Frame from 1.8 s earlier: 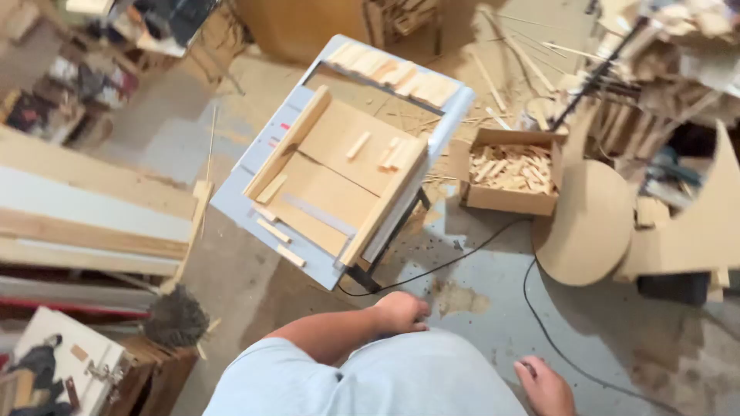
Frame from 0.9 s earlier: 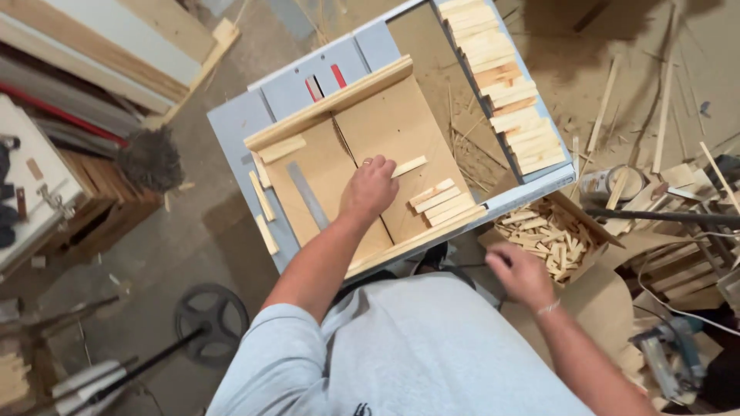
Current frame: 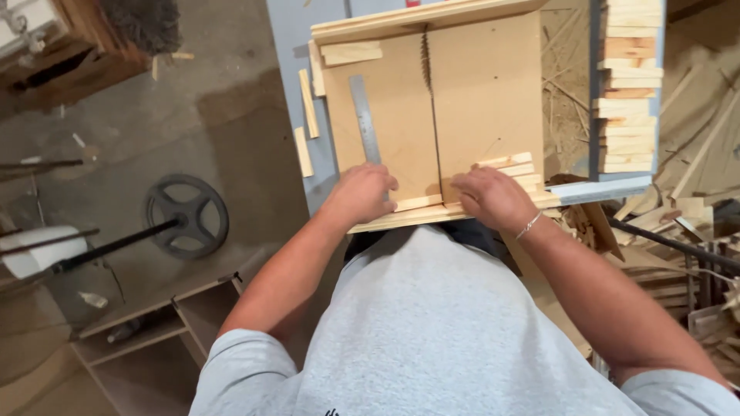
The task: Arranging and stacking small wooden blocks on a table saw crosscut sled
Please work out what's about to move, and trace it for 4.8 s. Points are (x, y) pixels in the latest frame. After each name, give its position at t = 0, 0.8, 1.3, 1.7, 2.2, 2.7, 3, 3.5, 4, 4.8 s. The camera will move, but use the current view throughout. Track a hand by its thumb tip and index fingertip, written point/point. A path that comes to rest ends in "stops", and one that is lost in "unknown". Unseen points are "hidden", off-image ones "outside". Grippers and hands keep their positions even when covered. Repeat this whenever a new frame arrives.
steel ruler: (367, 125) (375, 138) stops
bunch of four pine blocks: (509, 176) (509, 176) (509, 176) (509, 176) (509, 176) (508, 175) (504, 174) (486, 158) (419, 181) (416, 181)
left hand: (394, 209)/(390, 194) (390, 229)/(385, 205) (388, 227)/(380, 209) (390, 228)/(381, 209) (393, 227)/(390, 201) (393, 230)/(392, 200) (390, 228)/(388, 201) (391, 229)/(384, 205) (389, 228)/(384, 199) (395, 233)/(386, 185)
right hand: (461, 197)/(452, 184) (425, 196)/(420, 176) (397, 193)/(384, 175) (399, 192)/(382, 175) (445, 195)/(435, 190) (516, 180)/(515, 145) (494, 192)/(476, 155) (477, 182)/(470, 146) (457, 171)/(455, 164) (448, 180)/(435, 179)

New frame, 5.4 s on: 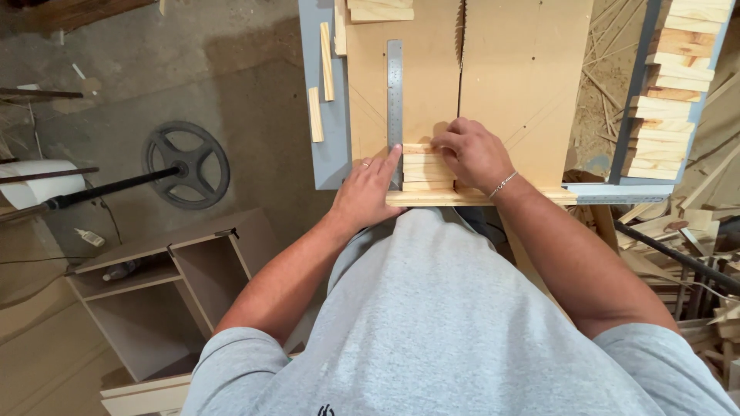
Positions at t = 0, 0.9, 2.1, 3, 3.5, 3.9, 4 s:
bunch of several pine blocks: (656, 157) (656, 157) (662, 156) (650, 173) (459, 110) (442, 107) (435, 114)
left hand: (402, 211)/(398, 147) (403, 213)/(406, 152) (405, 212)/(407, 155) (401, 210)/(403, 163) (401, 206)/(390, 185) stops
right hand: (444, 151)/(439, 148) (468, 167)/(454, 169) (634, 194)/(652, 144) (623, 200)/(638, 155) (447, 143)/(452, 93) (439, 129)/(431, 87) (434, 132)/(425, 95)

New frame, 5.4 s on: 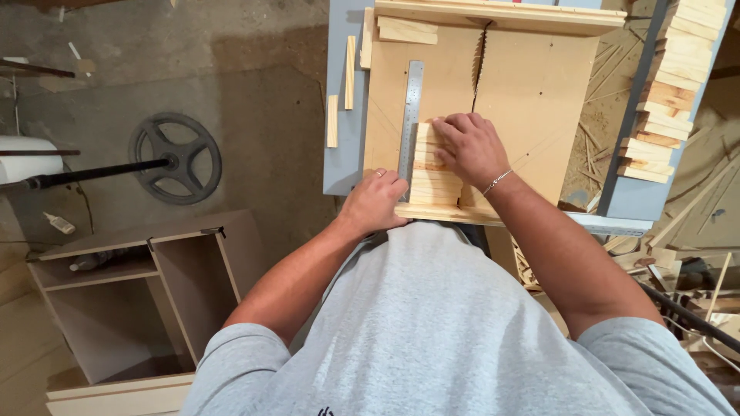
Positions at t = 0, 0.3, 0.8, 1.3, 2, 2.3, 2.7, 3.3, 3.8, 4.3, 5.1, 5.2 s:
bunch of three pine blocks: (646, 159) (646, 159) (646, 159) (646, 159) (648, 168) (644, 173) (634, 181) (451, 100) (454, 103) (448, 105) (449, 112) (451, 112)
right hand: (442, 156)/(436, 127) (439, 149)/(437, 128) (462, 152)/(455, 141) (434, 188)/(430, 161) (627, 189)/(645, 152) (626, 194)/(643, 163) (619, 196)/(628, 173) (456, 111)/(452, 90) (484, 111)/(483, 105) (470, 107)/(465, 98) (502, 116)/(492, 111) (502, 123)/(493, 116)

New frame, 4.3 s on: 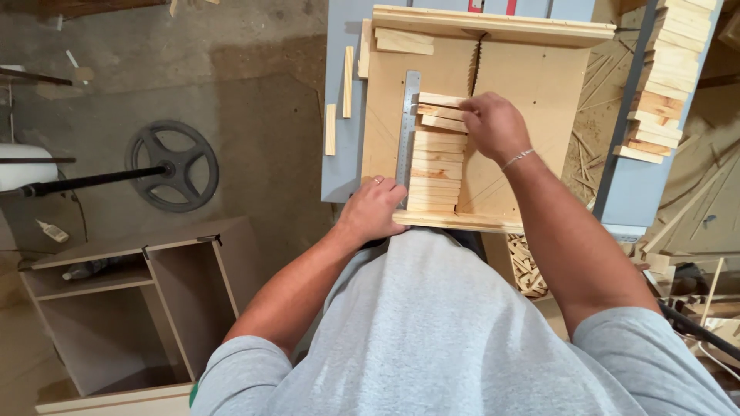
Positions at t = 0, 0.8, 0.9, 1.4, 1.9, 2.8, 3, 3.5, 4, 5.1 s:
right hand: (466, 115)/(461, 107) (497, 124)/(487, 119) (496, 131)/(488, 124) (476, 123)/(470, 113) (449, 123)/(439, 112) (491, 234)/(495, 219) (485, 239)/(492, 223) (408, 172)/(424, 112) (385, 155)/(419, 108) (383, 167)/(415, 117)

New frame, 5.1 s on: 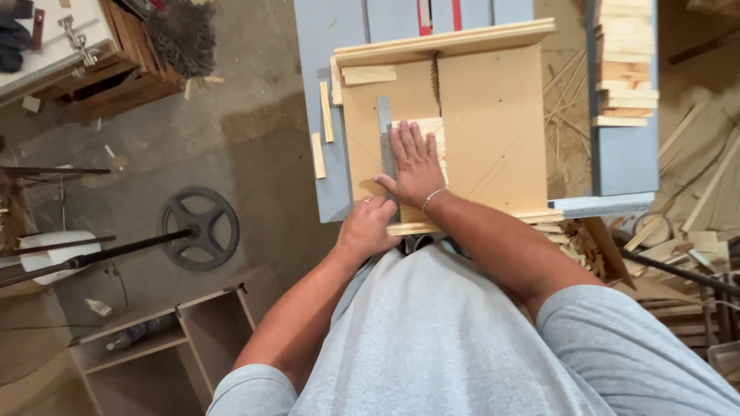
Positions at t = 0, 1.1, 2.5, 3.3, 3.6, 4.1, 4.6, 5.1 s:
left hand: (396, 234)/(387, 218) (398, 234)/(383, 219) (403, 235)/(387, 218) (390, 229)/(380, 216) stops
right hand: (372, 181)/(393, 130) (363, 221)/(375, 218) (435, 215)/(440, 206) (404, 179)/(407, 146) (374, 153)/(391, 113) (361, 180)/(385, 130) (360, 162)/(390, 119) (358, 168)/(389, 121)

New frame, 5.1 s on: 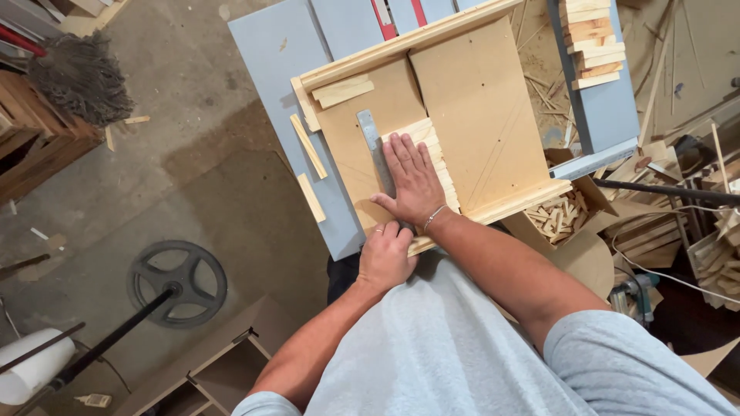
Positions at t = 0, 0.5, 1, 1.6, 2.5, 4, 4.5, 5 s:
wooden crosscut sled: (430, 129) (430, 129) (430, 129) (430, 129) (430, 129) (430, 129) (432, 146) (444, 168)
steel ruler: (380, 166) (368, 136) (359, 111) (355, 102) (341, 64) (363, 125) (383, 181) (392, 201)
bunch of three pine blocks: (410, 139) (395, 105) (385, 79) (382, 69) (369, 31) (389, 96) (409, 153) (417, 173)
left hand: (410, 250)/(403, 243) (397, 220)/(390, 211) (390, 196)/(381, 187) (387, 189)/(379, 181) (375, 160)/(366, 146) (393, 209)/(387, 202) (409, 255)/(403, 249) (412, 255)/(406, 246)
right hand: (368, 201)/(385, 144) (354, 164)/(370, 109) (345, 135)/(360, 82) (344, 122)/(357, 73) (330, 85)/(343, 34) (352, 146)/(365, 97) (369, 200)/(383, 152) (390, 220)/(392, 195)

